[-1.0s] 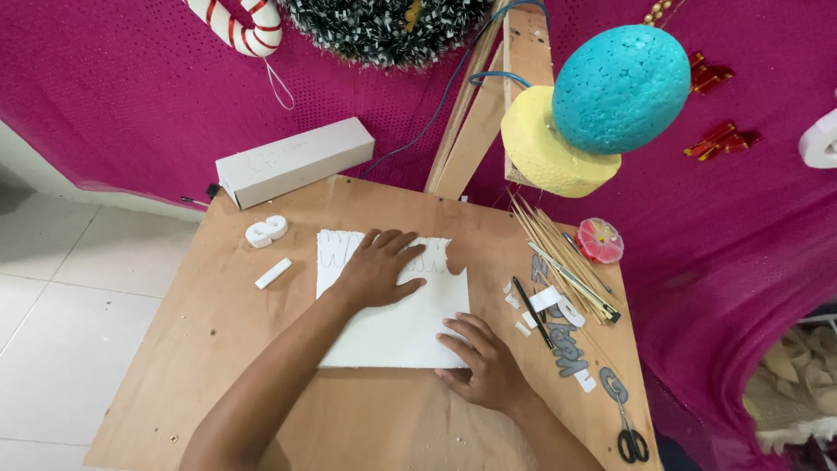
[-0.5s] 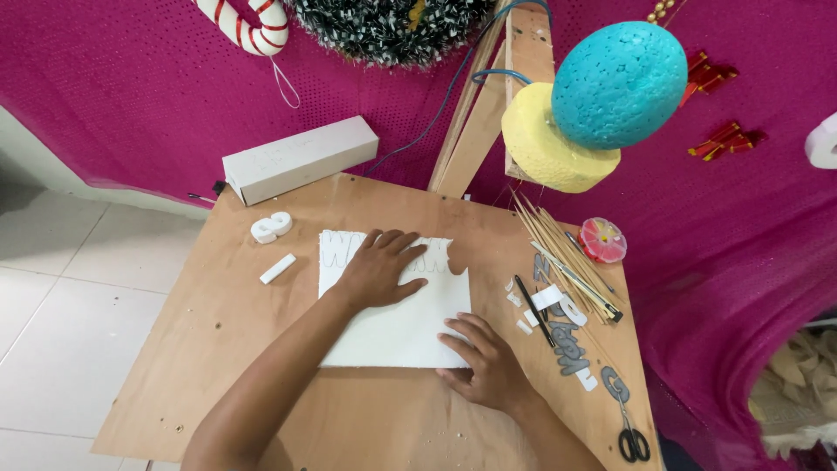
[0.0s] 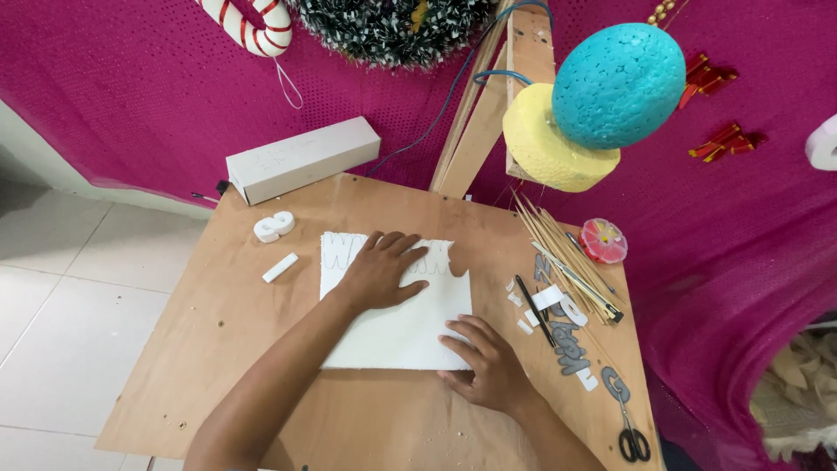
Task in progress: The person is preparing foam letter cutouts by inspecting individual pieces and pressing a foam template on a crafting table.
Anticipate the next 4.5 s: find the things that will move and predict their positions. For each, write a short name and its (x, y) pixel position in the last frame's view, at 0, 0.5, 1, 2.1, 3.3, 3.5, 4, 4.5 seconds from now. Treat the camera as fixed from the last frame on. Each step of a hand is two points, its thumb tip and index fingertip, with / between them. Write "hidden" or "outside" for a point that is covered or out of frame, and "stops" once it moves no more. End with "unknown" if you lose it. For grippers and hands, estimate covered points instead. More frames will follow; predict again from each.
white foam sheet with traced letters: (396, 301) (396, 304) (396, 306) (395, 309) (395, 315) stops
left hand: (426, 283)/(425, 250) (426, 286)/(424, 252) (425, 288)/(425, 253) (425, 291)/(424, 256) (424, 296)/(423, 261) stops
right hand: (437, 370)/(442, 339) (436, 373)/(443, 342) (436, 375)/(442, 344) (437, 379)/(442, 349) (438, 384)/(443, 355) (437, 385)/(442, 356) stops

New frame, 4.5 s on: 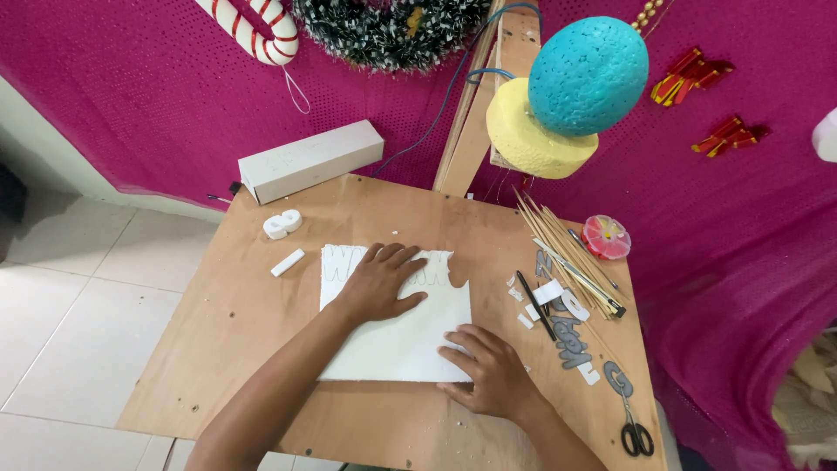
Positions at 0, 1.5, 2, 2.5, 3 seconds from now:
right hand: (436, 381)/(442, 351) (438, 390)/(441, 358) (438, 392)/(442, 361) (439, 397)/(442, 364) (440, 399)/(441, 366)

